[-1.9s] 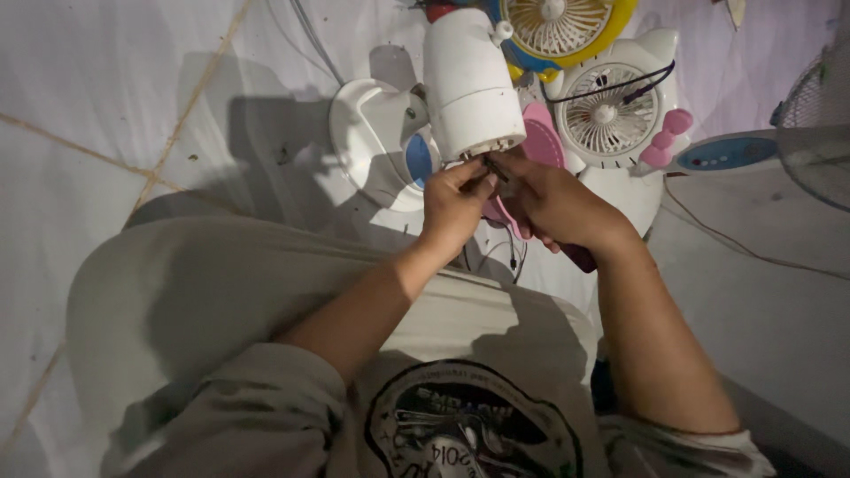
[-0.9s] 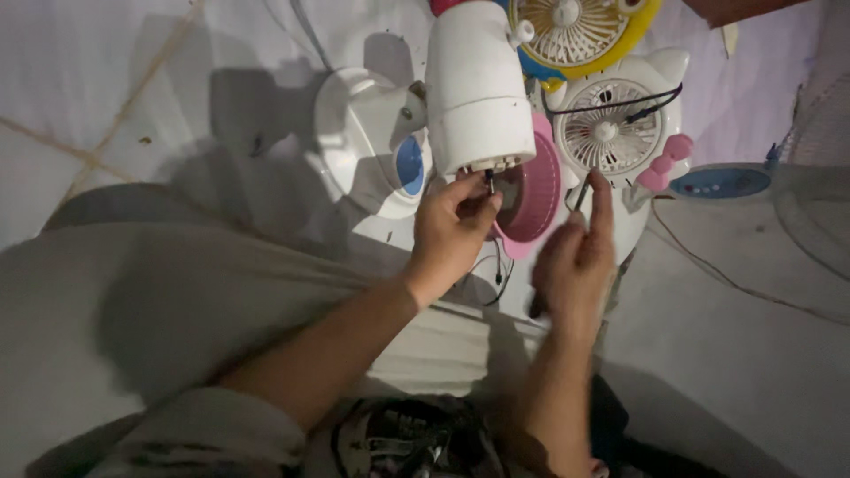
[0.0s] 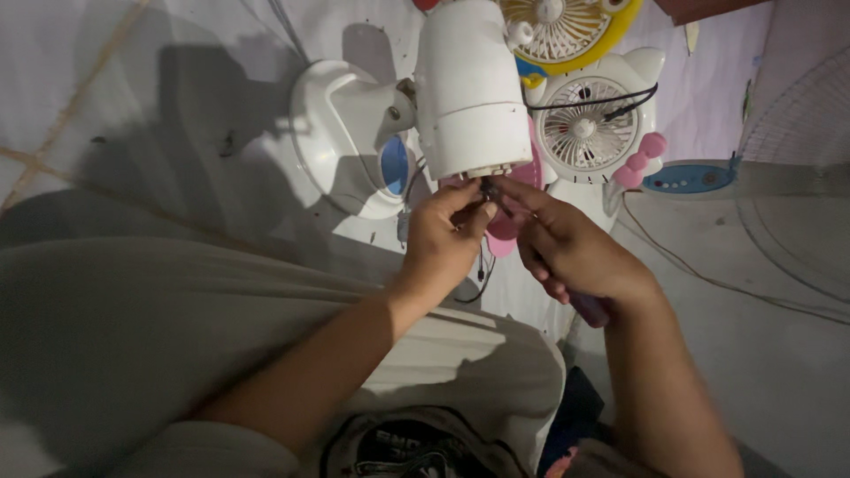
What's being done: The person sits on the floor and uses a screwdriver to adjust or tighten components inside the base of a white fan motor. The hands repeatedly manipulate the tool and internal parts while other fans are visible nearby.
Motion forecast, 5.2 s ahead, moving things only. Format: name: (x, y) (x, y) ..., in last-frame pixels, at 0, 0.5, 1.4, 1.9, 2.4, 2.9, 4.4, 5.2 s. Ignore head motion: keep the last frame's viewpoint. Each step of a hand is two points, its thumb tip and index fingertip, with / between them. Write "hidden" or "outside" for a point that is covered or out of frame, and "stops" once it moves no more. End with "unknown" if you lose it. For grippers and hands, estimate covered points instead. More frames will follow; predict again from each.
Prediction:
purple-handled screwdriver: (556, 267) (552, 266) (485, 273) (484, 273) (538, 297) (563, 279) (545, 267) (538, 300)
left hand: (493, 208)/(488, 184) (492, 208)/(488, 189) (496, 201)/(487, 184) (499, 212)/(492, 195) (499, 202)/(497, 192) (500, 211)/(498, 205) (499, 205)/(497, 193) (495, 207)/(493, 202)
right hand: (532, 233)/(493, 178) (534, 246)/(492, 186) (493, 220)/(498, 182) (492, 226)/(500, 185) (536, 260)/(534, 209) (534, 242)/(501, 186) (518, 225)/(495, 181) (530, 253)/(518, 209)

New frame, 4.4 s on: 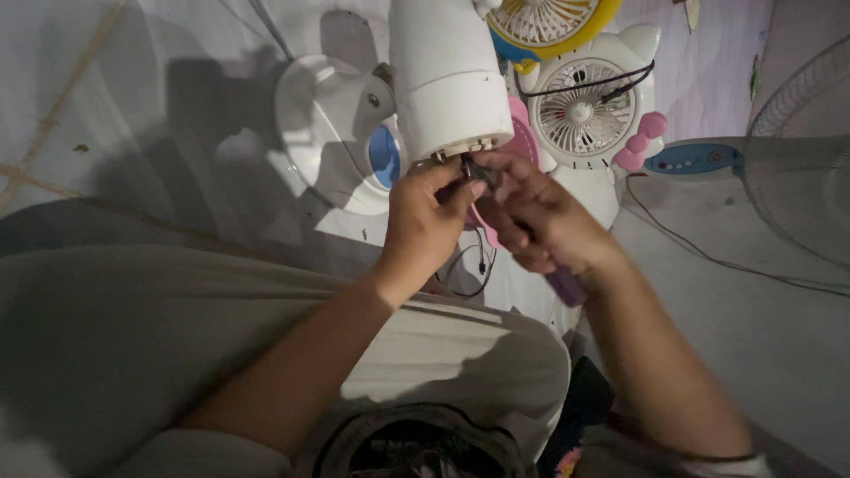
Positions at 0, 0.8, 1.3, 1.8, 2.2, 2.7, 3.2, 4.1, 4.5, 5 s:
purple-handled screwdriver: (533, 244) (528, 279) (546, 252) (549, 245) (511, 253) (528, 261) (546, 253) (522, 244) (533, 249) (536, 247)
right hand: (502, 203)/(476, 160) (516, 231)/(502, 188) (513, 214)/(477, 173) (510, 201)/(475, 176) (487, 190)/(472, 161) (537, 202)/(540, 162) (520, 212)/(487, 161) (489, 183)/(472, 167) (504, 196)/(473, 168) (498, 197)/(474, 171)

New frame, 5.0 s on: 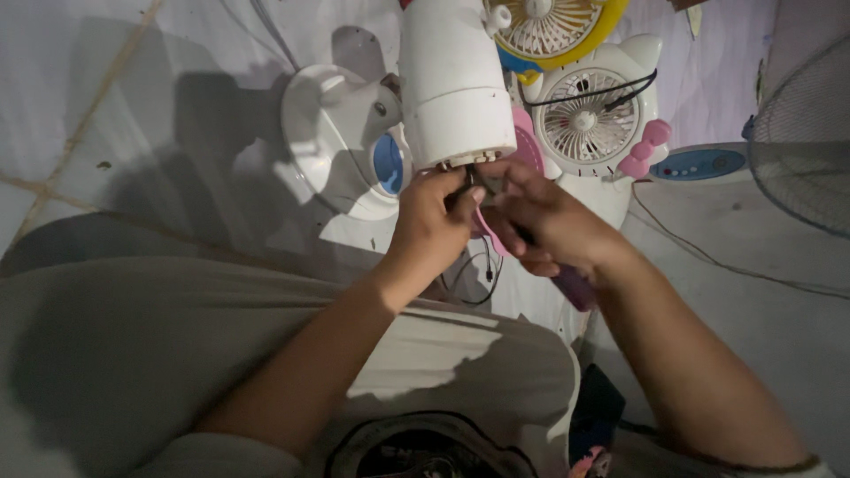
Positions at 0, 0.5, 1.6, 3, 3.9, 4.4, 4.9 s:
purple-handled screwdriver: (541, 251) (505, 265) (496, 264) (498, 254) (523, 263) (543, 240) (549, 236)
right hand: (502, 202)/(478, 177) (493, 211)/(484, 173) (490, 216)/(489, 174) (499, 227)/(507, 171) (512, 213)/(490, 166) (510, 201)/(473, 161) (510, 192)/(475, 167)

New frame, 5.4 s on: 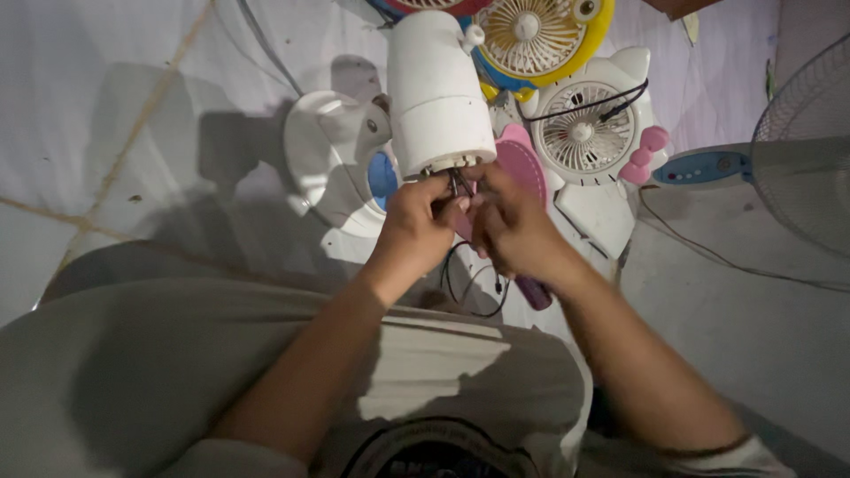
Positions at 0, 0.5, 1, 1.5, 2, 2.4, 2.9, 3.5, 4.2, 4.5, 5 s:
purple-handled screwdriver: (507, 252) (524, 260) (531, 251) (532, 251) (474, 265) (468, 268) (472, 266) (524, 282) (528, 252) stops
right hand: (486, 207)/(461, 175) (493, 213)/(466, 176) (496, 214)/(462, 183) (494, 207)/(462, 183) (468, 211)/(460, 175) (472, 215)/(471, 181) (467, 218)/(467, 184) (515, 237)/(496, 194) (485, 214)/(457, 189) (492, 219)/(452, 183) (492, 217)/(459, 188)

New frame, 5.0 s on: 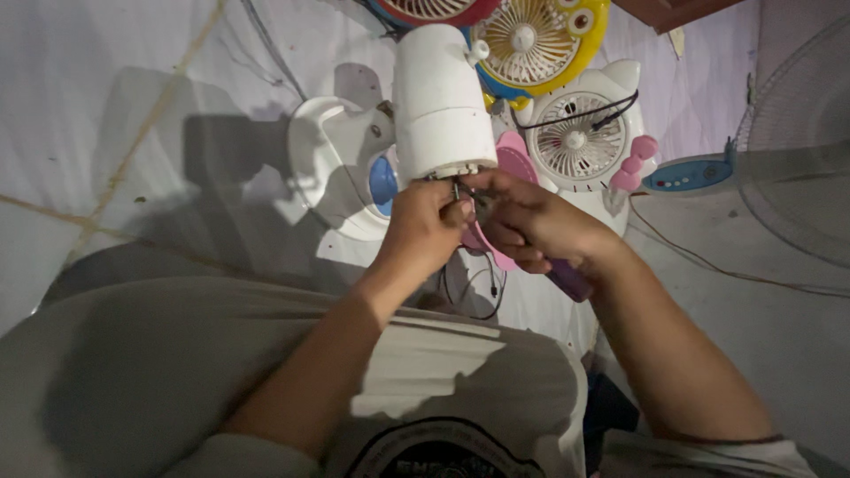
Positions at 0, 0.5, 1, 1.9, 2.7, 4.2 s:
purple-handled screwdriver: (534, 251) (491, 264) (494, 275) (478, 251) (458, 228) (455, 249)
left hand: (466, 203)/(464, 209) (460, 201)/(461, 198) (474, 192)/(456, 178) (458, 180)/(453, 181) (438, 175)/(436, 152) (438, 184)/(435, 169)
right hand: (500, 220)/(467, 192) (473, 212)/(460, 179) (485, 233)/(476, 196) (468, 194)/(460, 195) (460, 178)/(448, 154) (455, 190)/(451, 173)

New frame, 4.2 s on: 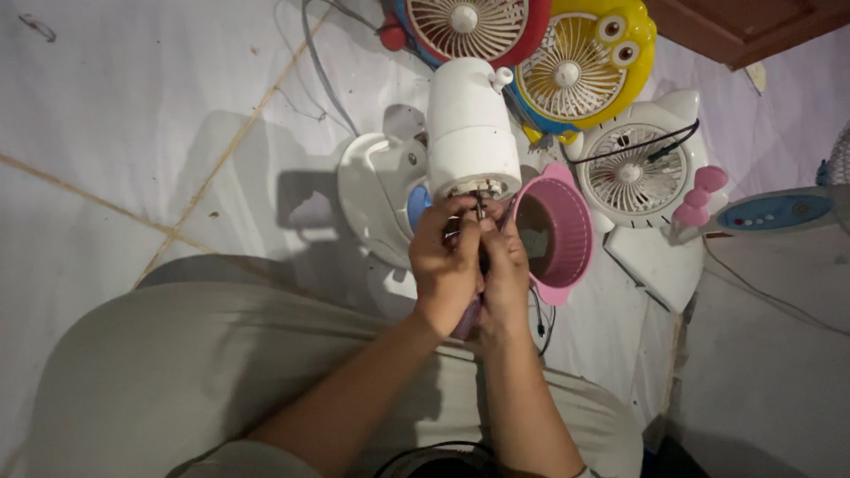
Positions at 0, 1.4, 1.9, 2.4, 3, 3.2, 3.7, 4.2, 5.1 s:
purple-handled screwdriver: (485, 281) (563, 282) (569, 268) (565, 268) (567, 270) (548, 279) (513, 292) (546, 290) (534, 286)
left hand: (469, 217)/(467, 203) (505, 227)/(504, 214) (498, 230)/(499, 224) (496, 224)/(498, 232) (496, 224)/(498, 229) (493, 222)/(497, 232) (502, 224)/(500, 224) (494, 223)/(487, 224) (493, 227)/(494, 222)
right hand: (487, 223)/(484, 208) (538, 248)/(505, 201) (543, 244)/(494, 203) (527, 234)/(493, 206) (530, 235)/(496, 207) (521, 241)/(495, 208) (511, 242)/(503, 209) (524, 244)/(501, 207) (512, 234)/(495, 208)

